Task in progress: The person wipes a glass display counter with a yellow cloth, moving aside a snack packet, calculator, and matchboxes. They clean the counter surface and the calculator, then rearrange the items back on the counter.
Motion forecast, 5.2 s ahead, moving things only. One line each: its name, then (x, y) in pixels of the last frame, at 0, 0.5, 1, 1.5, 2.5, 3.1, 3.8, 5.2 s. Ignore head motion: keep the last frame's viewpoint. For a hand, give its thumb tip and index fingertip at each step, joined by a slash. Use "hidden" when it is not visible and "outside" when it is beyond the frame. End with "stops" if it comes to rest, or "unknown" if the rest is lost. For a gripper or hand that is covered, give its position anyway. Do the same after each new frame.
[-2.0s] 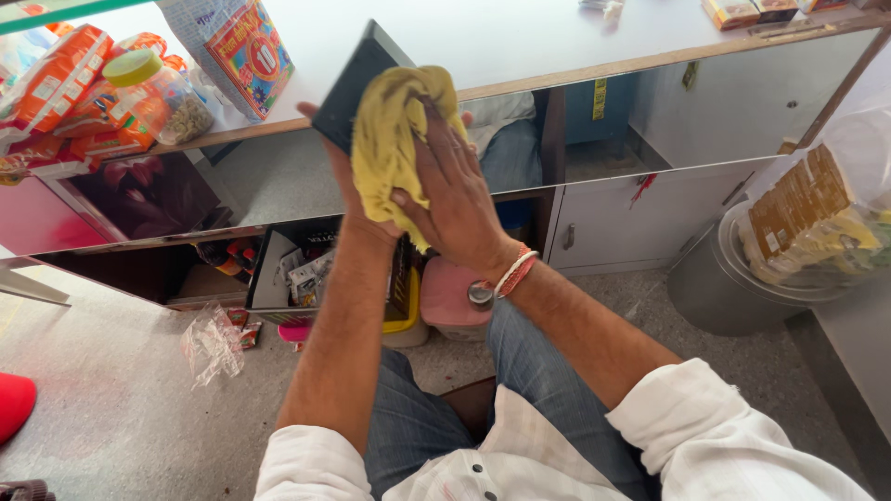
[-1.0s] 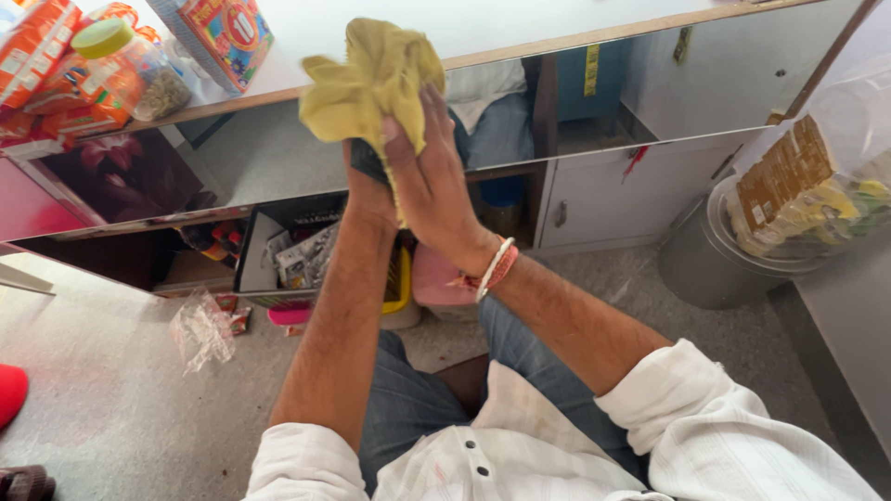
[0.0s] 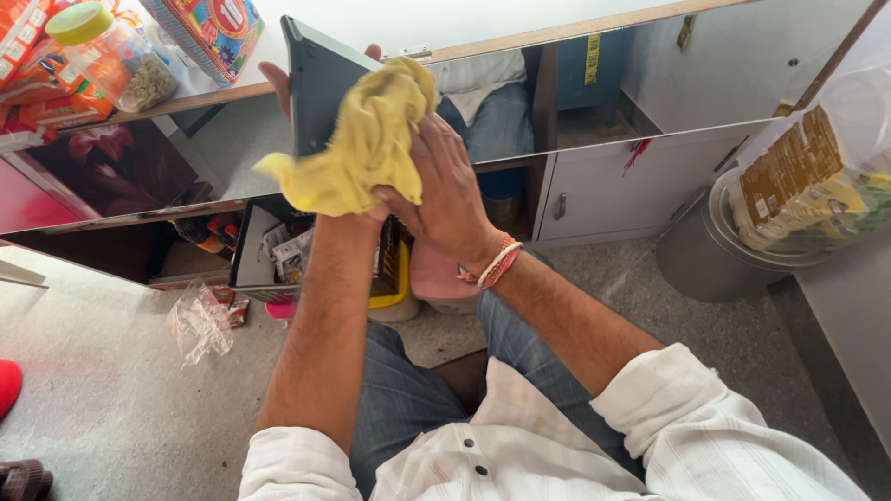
black calculator: (334, 97) (345, 80) (386, 154) (376, 151) (373, 105) (378, 107) (418, 92) (430, 103)
yellow cloth: (365, 142) (352, 155) (410, 68) (365, 101) (418, 170) (446, 92) (352, 85) (356, 100)
left hand: (268, 90)/(337, 63) (332, 134)/(345, 72) (321, 103)/(389, 100) (344, 105)/(399, 86) (321, 62)/(346, 65) (307, 96)/(375, 80) (306, 112)/(365, 83) (297, 122)/(374, 89)
right hand: (375, 191)/(404, 118) (355, 190)/(376, 113) (410, 66)/(434, 16) (380, 70)/(364, 42) (439, 129)/(419, 123) (439, 83)/(444, 61) (356, 149)/(329, 107) (350, 136)/(338, 101)

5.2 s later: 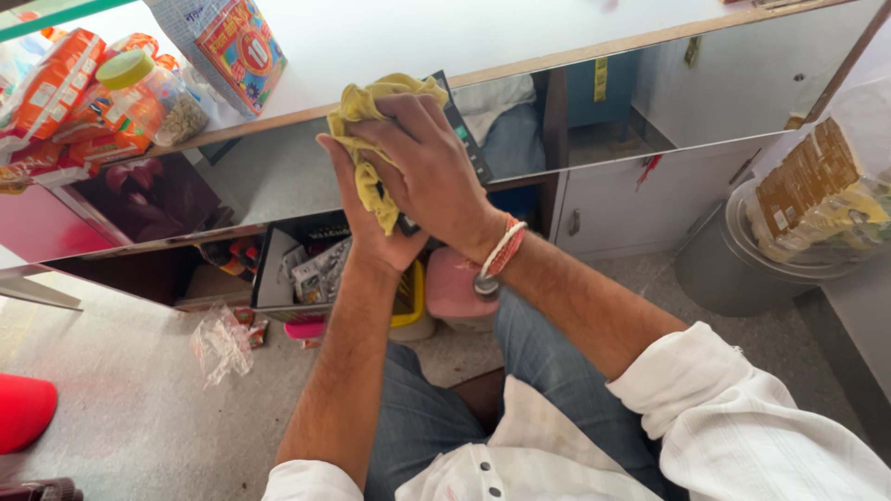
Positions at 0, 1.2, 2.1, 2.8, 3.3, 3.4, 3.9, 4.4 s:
black calculator: (443, 128) (386, 164) (385, 160) (371, 145) (408, 161) (396, 159) (403, 135) (357, 84)
yellow cloth: (373, 128) (405, 132) (423, 144) (455, 172) (475, 172) (473, 186) (464, 164) (421, 127)
left hand: (317, 150)/(389, 116) (316, 151)/(400, 128) (316, 144)/(397, 118) (285, 135)/(362, 106) (359, 134)/(374, 129) (352, 132)/(365, 129) (418, 158)/(364, 151) (424, 135)/(320, 113)
right hand: (367, 162)/(356, 130) (404, 122)/(400, 101) (427, 118)/(430, 96) (460, 154)/(454, 131) (472, 110)/(447, 124) (461, 130)/(440, 135) (461, 118)/(452, 113) (415, 90)/(404, 73)

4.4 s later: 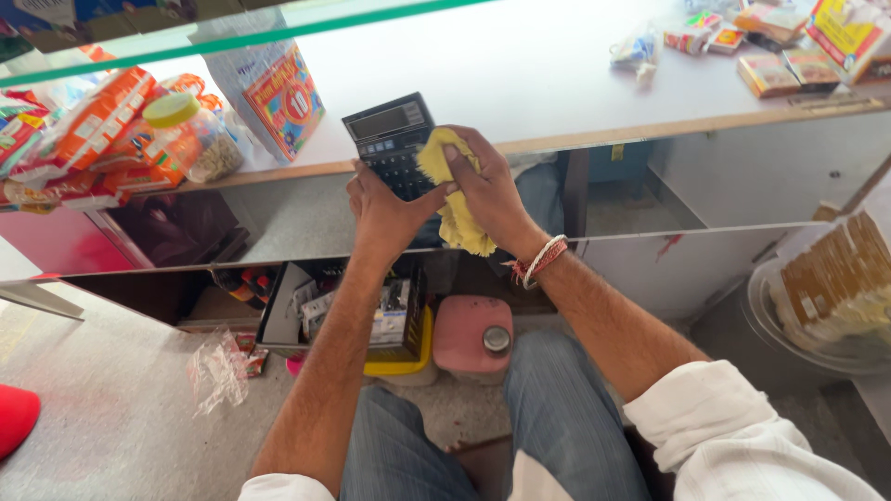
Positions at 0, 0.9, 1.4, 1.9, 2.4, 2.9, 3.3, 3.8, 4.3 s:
black calculator: (394, 146) (380, 114) (345, 117) (362, 108) stops
yellow cloth: (451, 188) (445, 149) (438, 141) (515, 131) (626, 108) (642, 99) (617, 88) (577, 86) (547, 87)
small knotted plastic bag: (636, 53) (636, 53) (636, 53) (636, 53) (636, 53) (614, 50) (531, 79) (515, 77) (538, 107)
left hand: (452, 194)/(351, 163) (408, 151)/(336, 120) (376, 144)/(309, 118) (437, 127)/(421, 102) (565, 93)/(565, 74) (602, 53)/(607, 43) (503, 85)/(514, 79) (490, 84)/(503, 79) (530, 77)/(533, 80)
right hand: (449, 154)/(439, 136) (445, 112)/(456, 104) (446, 104)/(454, 101) (516, 119)/(521, 80) (651, 70)/(668, 60) (684, 68)/(694, 62) (636, 51)/(652, 32) (602, 67)/(593, 62) (573, 67)/(560, 62)

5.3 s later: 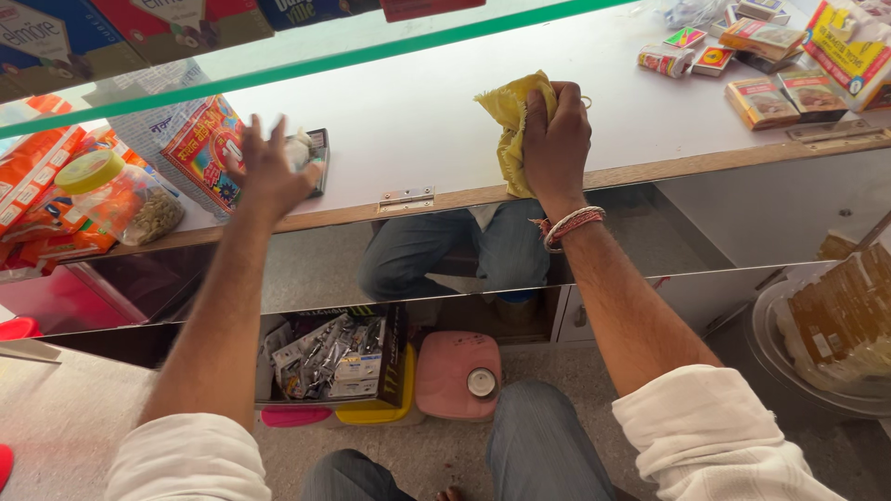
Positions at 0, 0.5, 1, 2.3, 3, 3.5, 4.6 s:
yellow cloth: (514, 128) (513, 130) (579, 132) (639, 136) (586, 105) (414, 63) (596, 46)
small knotted plastic bag: (298, 150) (273, 158) stops
left hand: (315, 164)/(280, 114) (498, 163)/(502, 98) (503, 161)/(497, 127) (418, 195)/(416, 197) (564, 88)/(564, 49) (419, 87)/(401, 60) (650, 80)/(668, 57)
right hand: (536, 90)/(544, 94) (529, 96)/(528, 81) (577, 111)/(577, 87) (638, 114)/(650, 92) (672, 82)/(667, 71) (618, 111)/(634, 98) (658, 111)/(686, 69)

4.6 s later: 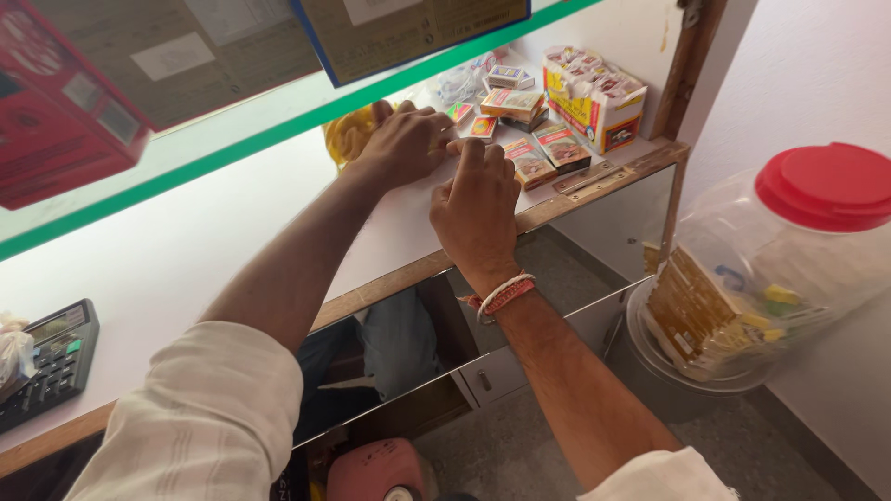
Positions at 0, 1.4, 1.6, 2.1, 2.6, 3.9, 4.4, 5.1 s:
small paper-wrapped roll packet: (451, 139) (394, 188) (403, 183) (401, 187) (393, 189) (377, 186) (380, 184) (400, 191)
orange matchbox: (482, 127) (482, 127) (482, 127) (482, 127) (482, 127) hidden (442, 175) (451, 163)
left hand: (448, 149)/(455, 126) (423, 198)/(416, 171) (422, 196)/(412, 173) (395, 181)/(393, 166) (385, 175)/(373, 164) (414, 193)/(355, 152) (417, 191)/(360, 151) (430, 213)/(380, 154)
right hand: (451, 182)/(457, 142) (408, 180)/(411, 157) (413, 176)/(414, 158) (411, 189)/(421, 168) (415, 199)/(418, 185) (460, 147)/(473, 99) (455, 194)/(461, 174) (438, 174)/(453, 147)

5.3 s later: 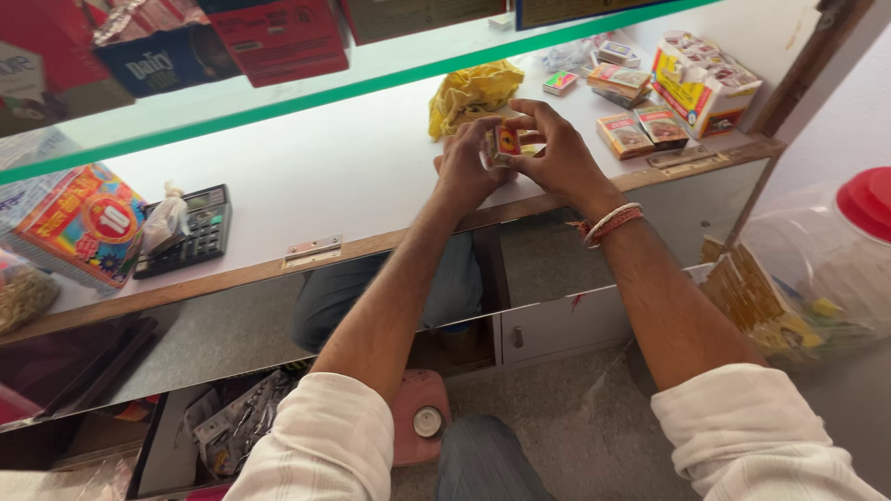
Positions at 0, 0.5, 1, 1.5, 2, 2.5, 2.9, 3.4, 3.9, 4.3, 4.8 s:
yellow cloth: (473, 97) (473, 97) (473, 97) (473, 97) (473, 97) (473, 97) (473, 97) (473, 97) (473, 97) (473, 97) (521, 123)
small paper-wrapped roll packet: (491, 147) (427, 145) (188, 205) (176, 209) (186, 220) (186, 220) (181, 218) (198, 208) (185, 212) (175, 227) (175, 227)
orange matchbox: (508, 141) (434, 139) (207, 201) (192, 204) (153, 192) (182, 206) (196, 199) (220, 206) (208, 207) (206, 214) (206, 214)
left hand: (514, 176)/(499, 119) (446, 165)/(431, 129) (221, 225)/(208, 186) (202, 226)/(191, 187) (160, 207)/(144, 177) (171, 210)/(171, 195) (210, 215)/(183, 202) (228, 224)/(207, 187) (213, 226)/(203, 207) (371, 174)/(361, 143) (493, 138)/(503, 127)
right hand: (508, 163)/(517, 108) (522, 144)/(523, 107) (513, 145)/(514, 122) (515, 144)/(514, 123) (513, 143)/(514, 123) (511, 143)/(514, 125) (512, 143)/(513, 126) (512, 144)/(514, 126) (517, 142)/(517, 125) (512, 154)/(522, 119) (505, 166)/(541, 85)

